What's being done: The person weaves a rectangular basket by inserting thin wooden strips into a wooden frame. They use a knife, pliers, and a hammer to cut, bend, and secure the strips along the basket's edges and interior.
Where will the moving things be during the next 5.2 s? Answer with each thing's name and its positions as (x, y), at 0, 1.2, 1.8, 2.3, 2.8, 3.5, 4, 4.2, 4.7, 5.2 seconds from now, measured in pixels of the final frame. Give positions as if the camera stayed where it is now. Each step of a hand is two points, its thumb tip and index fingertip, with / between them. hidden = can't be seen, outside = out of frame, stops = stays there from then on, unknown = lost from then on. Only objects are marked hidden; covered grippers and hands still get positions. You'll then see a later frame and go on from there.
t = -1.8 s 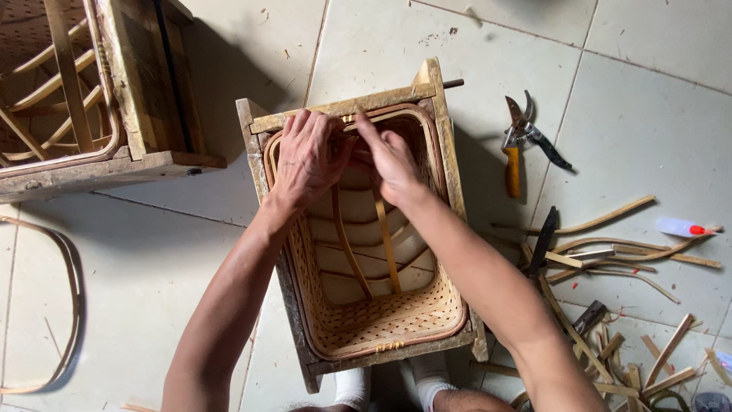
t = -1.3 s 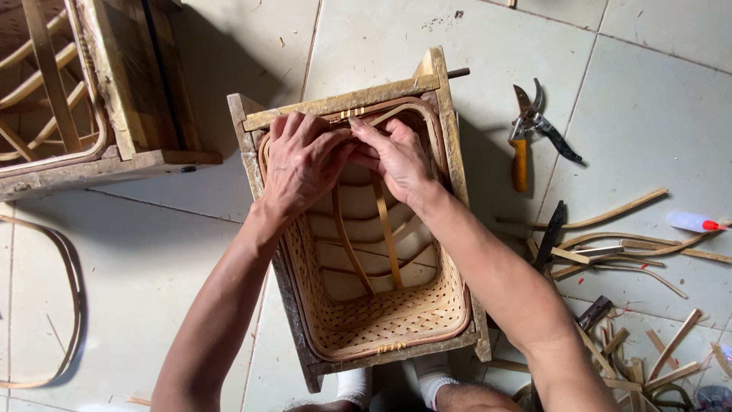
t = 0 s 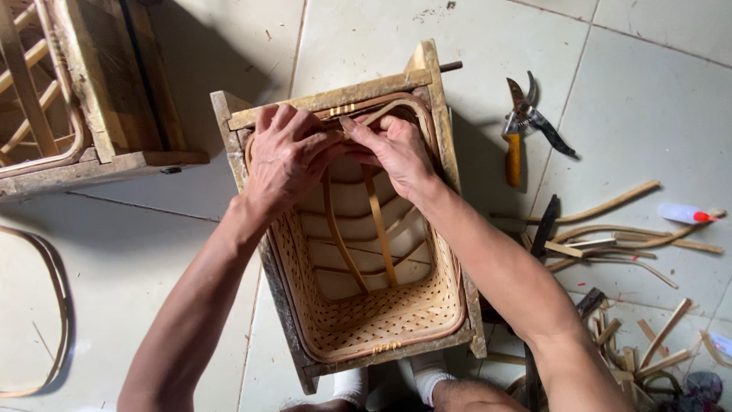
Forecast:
woven basket in wooden frame: (355, 229) (369, 201) (369, 208) (370, 203) (377, 198) (373, 195) (370, 204) (366, 196) (368, 202) (368, 208)
ball-peen hammer: (532, 378) (532, 378) (532, 378) (532, 378) (532, 378) (562, 364) outside outside outside outside
left hand: (342, 150)/(343, 135) (351, 121)/(349, 117) (345, 129)/(342, 126) (343, 119)/(350, 114) (353, 120)/(342, 128) (333, 118)/(339, 102) (332, 124)/(332, 116) (337, 115)/(328, 116) (332, 117)/(326, 123) (336, 120)/(339, 115)
right hand: (353, 128)/(358, 133) (460, 243)/(479, 250) (496, 311)/(500, 300) (498, 299)/(496, 284) (542, 288)/(548, 270) (523, 333)/(544, 324) (541, 381)/(543, 367) (466, 369)/(449, 346) (488, 355)/(476, 330) (585, 339)/(588, 321)

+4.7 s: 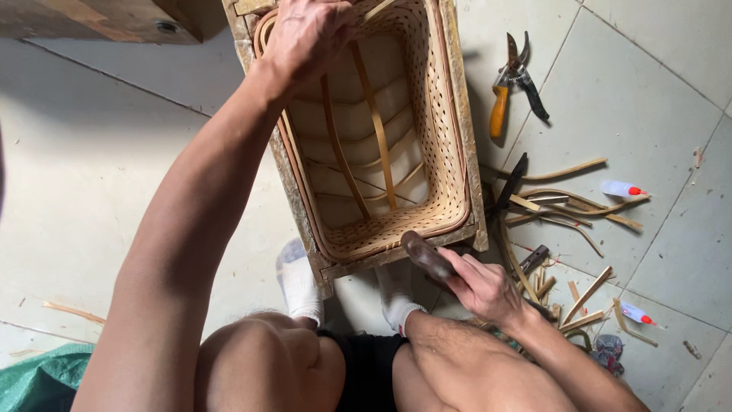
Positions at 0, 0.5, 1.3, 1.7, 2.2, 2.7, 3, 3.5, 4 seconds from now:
ball-peen hammer: (469, 280) (566, 259) (560, 212) (474, 226) (413, 237) (416, 248) (516, 207) (518, 212) (520, 248)
left hand: (345, 29)/(338, 33) (349, 31)/(354, 26) (349, 35)/(343, 39) (346, 39)/(343, 33) (342, 32)/(334, 31) (342, 39)/(347, 17) (342, 36)/(350, 22) (344, 34)/(348, 33) (340, 30)/(344, 23)
right hand: (450, 276)/(446, 249) (534, 254)/(538, 241) (474, 219)/(488, 208) (430, 230)/(422, 214) (380, 241)/(372, 239) (387, 249)/(378, 230) (487, 197)/(480, 202) (474, 199)/(492, 224) (517, 237)/(501, 239)

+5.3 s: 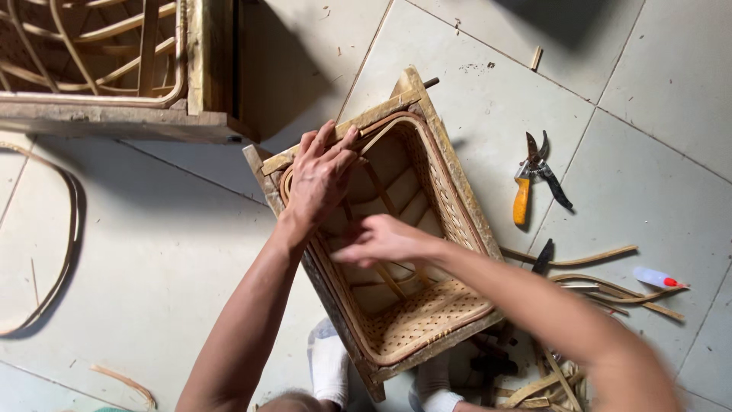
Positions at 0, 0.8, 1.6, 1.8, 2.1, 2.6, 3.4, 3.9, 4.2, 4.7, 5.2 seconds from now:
woven basket in wooden frame: (389, 238) (397, 223) (397, 233) (399, 226) (397, 233) (402, 239) (393, 242) (401, 235) (402, 232) (404, 237) (395, 231)
left hand: (359, 160)/(349, 156) (363, 158)/(354, 153) (365, 159)/(356, 155) (363, 158)/(355, 153) (360, 153)/(352, 128) (366, 164)/(364, 135) (357, 171)/(355, 141) (364, 164)/(361, 139) (362, 159)/(361, 138) (361, 150)/(356, 123) (355, 155)/(357, 131)
right hand: (350, 261)/(359, 253) (318, 248)/(309, 240) (319, 243)/(309, 236) (327, 229)/(319, 217) (461, 190)/(430, 177) (457, 197)/(436, 182) (452, 194)/(424, 185) (455, 199)/(433, 187) (456, 198)/(432, 186) (417, 184)/(415, 170) (371, 136)/(372, 115)

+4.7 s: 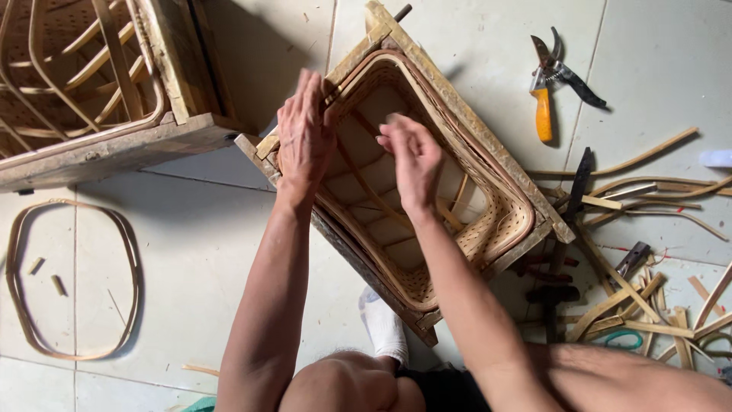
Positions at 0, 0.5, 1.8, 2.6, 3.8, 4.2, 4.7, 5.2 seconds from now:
woven basket in wooden frame: (406, 181) (397, 178) (365, 182) (366, 181) (375, 179) (379, 180) (393, 176) (388, 169)
long curved wooden strip: (631, 162) (631, 162) outside (427, 146) (421, 152) (426, 158) (435, 140) (437, 138)
left hand: (334, 103)/(318, 75) (330, 112)/(322, 84) (315, 106)/(316, 88) (307, 108)/(307, 82) (308, 109)/(318, 79) (310, 110)/(322, 80) (340, 133)/(298, 66) (417, 141)/(394, 122)
right hand: (402, 120)/(399, 107) (344, 86)/(336, 62) outside (362, 79)/(353, 58) (345, 116)/(335, 101) (353, 118)/(348, 96) (487, 168)/(494, 128) (472, 167)/(482, 133)

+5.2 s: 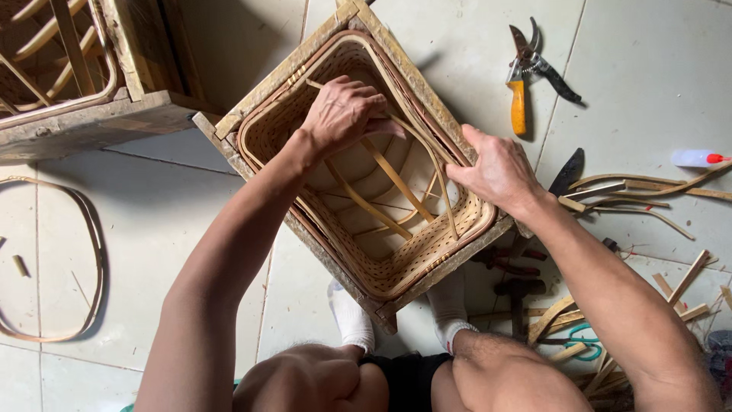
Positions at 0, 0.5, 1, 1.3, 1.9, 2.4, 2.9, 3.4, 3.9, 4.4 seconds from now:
woven basket in wooden frame: (366, 166) (369, 168) (339, 179) (326, 193) (360, 200) (373, 195) (380, 196) (377, 197) (345, 193) (344, 187)
ball-peen hammer: (518, 309) (518, 309) (518, 309) (518, 309) (540, 326) (532, 275) (292, 290) (295, 286) (261, 200) (220, 196)
long curved wooden strip: (417, 135) (349, 141) stops
left hand: (397, 137)/(375, 116) (304, 114)/(275, 65) (250, 205)/(224, 218) (250, 236)/(225, 249) (266, 256)/(242, 252) (265, 239)/(243, 239) (267, 240)/(245, 236) (267, 237)/(243, 239) (238, 206)/(201, 188) (236, 203)/(205, 189)
right hand: (454, 166)/(467, 130) (487, 237)/(496, 220) (494, 200)/(492, 175) (533, 224)/(536, 218) (522, 318)/(539, 309) (548, 219)/(515, 235) (300, 235)/(288, 257) (290, 232)/(283, 258) (246, 159)/(262, 170) (200, 181)/(205, 168)

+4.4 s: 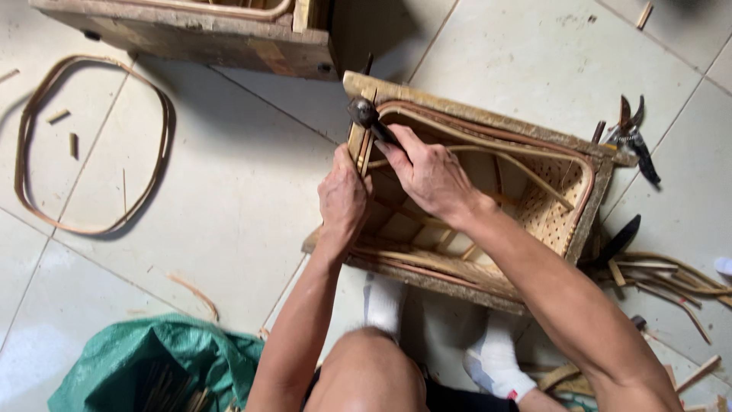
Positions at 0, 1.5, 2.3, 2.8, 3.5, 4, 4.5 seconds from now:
woven basket in wooden frame: (469, 200) (416, 201) (412, 198) (410, 205) (411, 204) (411, 204) (430, 201)
ball-peen hammer: (417, 166) (611, 346) (528, 376) stops
red-handled pliers: (590, 329) (590, 329) (538, 308) (577, 360) (531, 223) (560, 226) (555, 248)
left hand: (366, 173)/(349, 148) (522, 176)/(502, 146) (534, 175)/(529, 142) (536, 168)/(530, 141) (545, 176)/(533, 148) (544, 169)/(538, 145) (520, 136)/(529, 124)
right hand: (392, 143)/(388, 132) (605, 333)/(602, 320) (524, 320)/(538, 302) (569, 365)/(558, 358) (530, 228)/(512, 210) (555, 238)/(542, 235) (559, 266)/(522, 245)

